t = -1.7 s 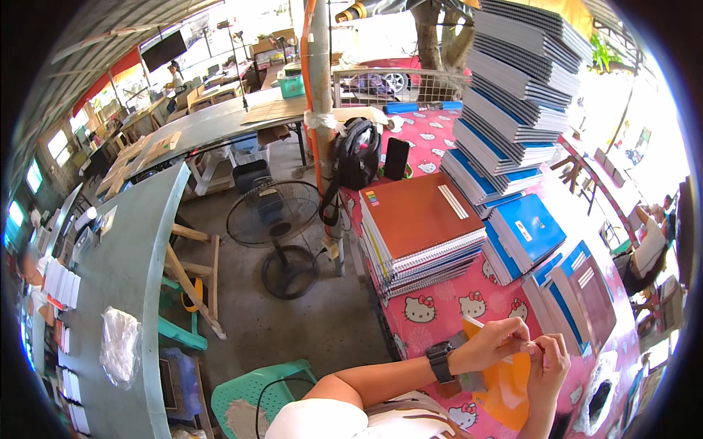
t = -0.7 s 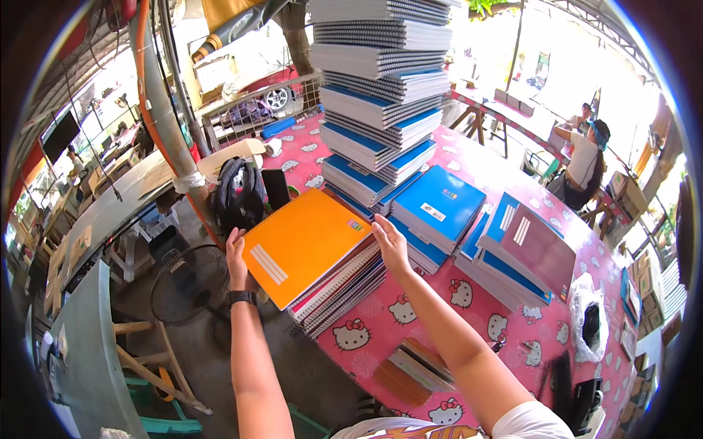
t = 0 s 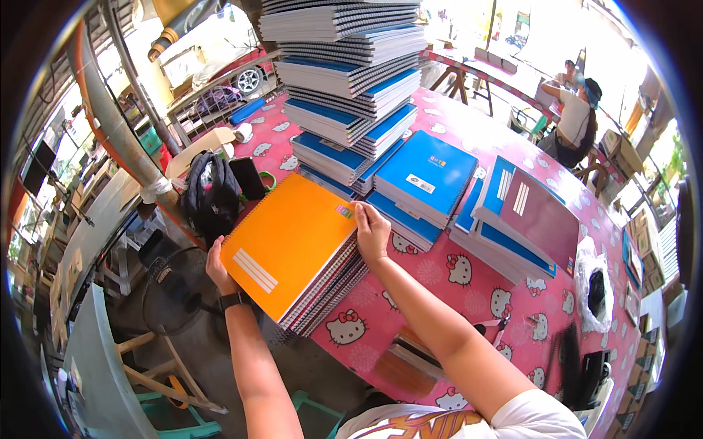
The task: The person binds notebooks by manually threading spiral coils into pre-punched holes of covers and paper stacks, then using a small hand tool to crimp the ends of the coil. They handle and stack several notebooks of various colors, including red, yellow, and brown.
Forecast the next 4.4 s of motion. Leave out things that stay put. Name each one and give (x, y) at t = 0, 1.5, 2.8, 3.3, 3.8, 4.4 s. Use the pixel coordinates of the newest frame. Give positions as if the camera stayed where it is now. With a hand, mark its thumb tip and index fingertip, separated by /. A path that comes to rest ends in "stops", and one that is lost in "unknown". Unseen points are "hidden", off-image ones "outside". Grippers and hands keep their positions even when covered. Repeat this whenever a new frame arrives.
orange spiral notebook: (291, 243) (311, 248) stops
purple notebook: (540, 218) (443, 314) (421, 338) (426, 341) (421, 336) (453, 364)
left hand: (224, 245)/(219, 236) (406, 347)/(406, 313) (404, 287)/(405, 269) (392, 282)/(392, 265) (353, 271)/(354, 256) (445, 367)/(436, 308)
right hand: (358, 205)/(355, 203) (505, 354)/(537, 330) (435, 368)/(439, 347) (543, 358)/(552, 357) (551, 359)/(554, 356) (508, 365)/(523, 330)

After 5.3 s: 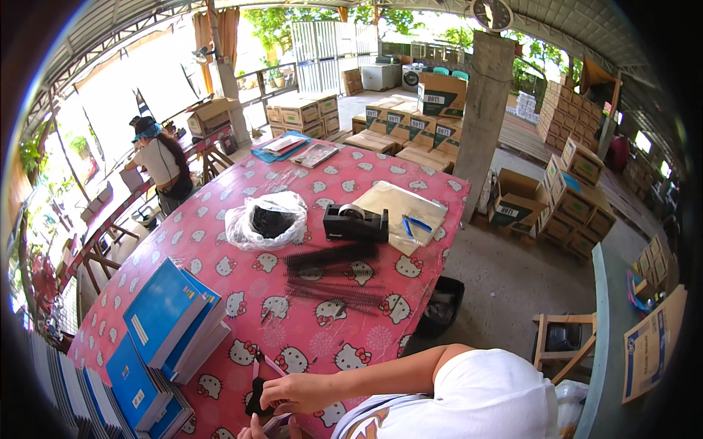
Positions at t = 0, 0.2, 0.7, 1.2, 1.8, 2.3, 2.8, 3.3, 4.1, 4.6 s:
purple notebook: (279, 425) (283, 422) outside outside outside outside outside outside outside outside
black spiral coil: hidden hidden (301, 390) (295, 387) (304, 396) (322, 402) (312, 392) hidden hidden hidden
black rounded hand tool: (257, 401) (257, 401) (257, 401) (257, 401) (257, 401) (261, 401) (278, 332) (300, 351) (334, 363) (306, 354)
left hand: (294, 417)/(265, 419) (292, 412)/(267, 410) (277, 422)/(273, 418) (283, 422)/(277, 420) (281, 422)/(274, 421) (302, 423)/(290, 424) (294, 417)/(281, 412) (292, 407)/(278, 407) (279, 400)/(267, 400) (281, 410)/(274, 411)
right hand: (281, 415)/(268, 409) (285, 412)/(273, 406) (294, 408)/(278, 405) (290, 407)/(275, 407) (298, 410)/(279, 411) (278, 391)/(258, 378) (294, 342)/(283, 332) (329, 351)/(287, 334) (336, 365)/(308, 349) (324, 363)/(298, 344)

